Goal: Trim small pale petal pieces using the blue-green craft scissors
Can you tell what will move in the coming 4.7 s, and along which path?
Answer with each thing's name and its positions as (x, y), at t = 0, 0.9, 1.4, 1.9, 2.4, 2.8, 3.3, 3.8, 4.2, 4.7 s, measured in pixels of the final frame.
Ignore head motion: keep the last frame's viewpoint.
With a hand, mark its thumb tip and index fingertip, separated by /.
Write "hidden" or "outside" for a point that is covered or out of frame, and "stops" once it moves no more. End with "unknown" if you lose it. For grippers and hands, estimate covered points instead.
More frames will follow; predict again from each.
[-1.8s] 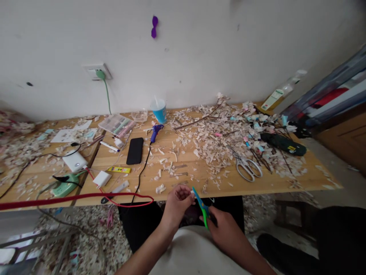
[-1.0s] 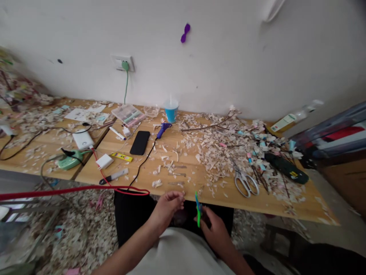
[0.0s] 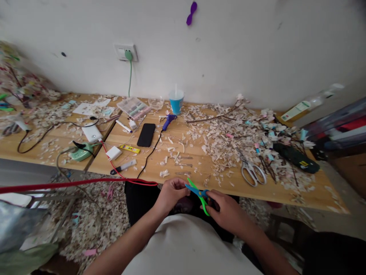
blue-green craft scissors: (200, 194) (202, 195) (203, 196) (205, 212) (207, 200) (206, 201) (208, 199) (208, 199) (207, 205) (200, 181)
small pale petal piece: (187, 186) (191, 184) (189, 181) (188, 180) (165, 170) hidden hidden hidden hidden hidden
small pale petal piece: hidden hidden hidden hidden hidden hidden hidden hidden (193, 150) (190, 167)
left hand: (193, 192)/(189, 187) (195, 188)/(191, 186) (194, 187)/(187, 175) (191, 178)/(187, 176) (163, 168)/(164, 169) (188, 158)/(187, 155) (202, 143)/(203, 143) (202, 141)/(203, 144) (197, 151)/(192, 147) (191, 167)/(188, 166)
right hand: (207, 205)/(206, 203) (209, 209)/(208, 206) (210, 203)/(210, 208) (214, 222)/(208, 209) (214, 204)/(208, 199) (212, 204)/(207, 197) (213, 203)/(207, 194) (214, 203)/(209, 194) (207, 208)/(203, 200) (202, 193)/(202, 182)

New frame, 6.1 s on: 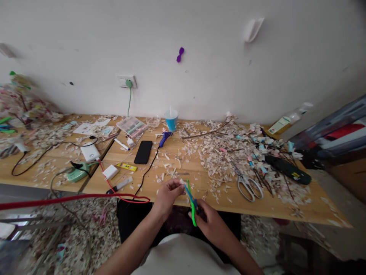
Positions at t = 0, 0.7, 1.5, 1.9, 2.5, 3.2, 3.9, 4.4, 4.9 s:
small pale petal piece: (182, 183) (187, 183) (186, 182) (189, 185) (190, 188) (185, 190) stops
left hand: (186, 186)/(184, 186) (190, 188)/(188, 186) (189, 188)/(189, 188) (192, 189)/(191, 190) (192, 192)/(191, 194) (188, 197)/(187, 193) (188, 193)/(186, 191) (190, 195)/(184, 189) (190, 194)/(186, 187)

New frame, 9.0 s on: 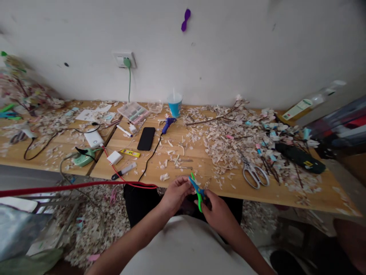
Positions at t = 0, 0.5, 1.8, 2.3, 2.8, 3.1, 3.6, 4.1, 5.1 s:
blue-green craft scissors: (198, 191) (198, 191) (201, 192) (206, 187) (205, 182) (206, 182) (207, 187) (201, 179) (197, 184)
small pale petal piece: (191, 180) (189, 178) (189, 186) (194, 191) (196, 186) (196, 184) (191, 185) hidden hidden
left hand: (193, 182)/(193, 182) (194, 182)/(191, 185) (191, 181)/(190, 183) (196, 192)/(194, 193) (195, 188)/(195, 186) (196, 184)/(196, 184) (189, 176)/(194, 174) (194, 180)/(197, 172) (193, 191)/(199, 188)
right hand: (201, 202)/(200, 199) (201, 202)/(199, 199) (201, 203)/(202, 202) (197, 192)/(199, 185) (198, 185)/(202, 176) (199, 184)/(205, 176) (200, 190)/(203, 181) (199, 185)/(200, 174) (203, 189)/(199, 179)

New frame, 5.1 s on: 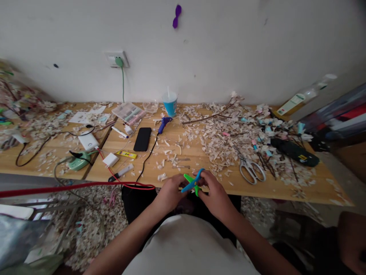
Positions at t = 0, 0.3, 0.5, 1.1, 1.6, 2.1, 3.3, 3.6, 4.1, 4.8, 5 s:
blue-green craft scissors: (193, 183) (204, 177) (195, 190) (194, 189) (195, 189) (198, 190) (198, 192) (195, 193) stops
left hand: (189, 191)/(195, 187) (190, 181)/(188, 174) (188, 178)/(183, 172) (193, 180)/(186, 178) (193, 180)/(187, 179) (191, 179)/(188, 178) (192, 182)/(188, 181) (194, 185)/(191, 183) (192, 182)/(190, 182) (194, 186)/(189, 184) (194, 186)/(189, 184)
right hand: (200, 188)/(195, 178) (199, 187)/(200, 179) (192, 200)/(194, 194) (193, 200)/(194, 195) (196, 200)/(195, 198) (198, 200)/(197, 196) (198, 202)/(199, 200) (195, 205)/(195, 203) (198, 202)/(195, 201) (195, 205)/(197, 206) (195, 205)/(196, 207)

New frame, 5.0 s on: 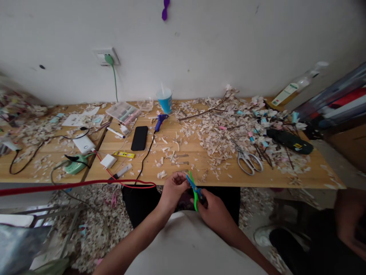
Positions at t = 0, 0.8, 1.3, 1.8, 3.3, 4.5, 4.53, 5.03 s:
blue-green craft scissors: (194, 189) (193, 189) (193, 189) (193, 189) (211, 197) stops
left hand: (193, 181)/(188, 180) (191, 181)/(185, 176) (191, 182)/(185, 175) (190, 182)/(185, 175) (151, 156)/(148, 150) (155, 157)/(149, 146) (158, 162)/(153, 150) (171, 183)/(177, 175)
right hand: (195, 200)/(197, 201) (194, 200)/(197, 202) (193, 201)/(196, 202) (194, 200)/(197, 201) (214, 202)/(211, 199) stops

